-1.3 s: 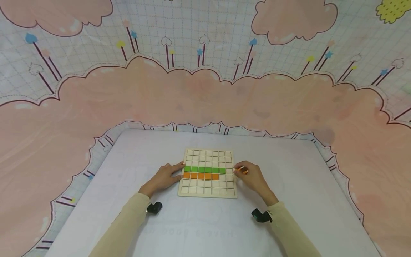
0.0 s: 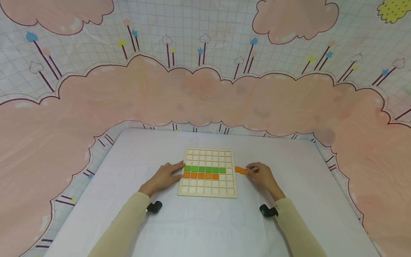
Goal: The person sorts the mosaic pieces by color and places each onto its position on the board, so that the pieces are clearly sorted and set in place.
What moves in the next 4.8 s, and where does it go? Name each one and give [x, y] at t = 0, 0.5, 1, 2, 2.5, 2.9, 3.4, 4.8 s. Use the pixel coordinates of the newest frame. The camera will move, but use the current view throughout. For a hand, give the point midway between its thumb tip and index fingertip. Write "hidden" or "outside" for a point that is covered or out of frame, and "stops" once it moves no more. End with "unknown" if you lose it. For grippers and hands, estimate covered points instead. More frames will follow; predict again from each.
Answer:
orange square mosaic tile: [243, 171] [243, 171] [244, 172] [236, 174] [229, 174] [225, 175] stops
right hand: [243, 170] [242, 172] [243, 172] [233, 173] [227, 173] [222, 174] [220, 175] [232, 166]

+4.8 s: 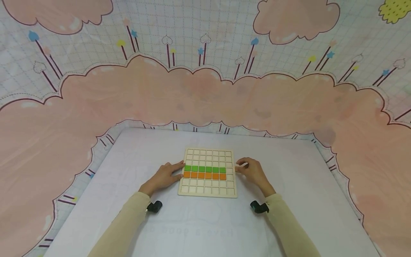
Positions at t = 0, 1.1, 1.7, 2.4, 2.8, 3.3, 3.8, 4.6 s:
orange square mosaic tile: [238, 169] [238, 169] [238, 170] [233, 173] [231, 175] stops
right hand: [232, 166] [234, 169] [236, 169] [231, 172] [228, 174] [226, 176] [227, 176] [237, 175]

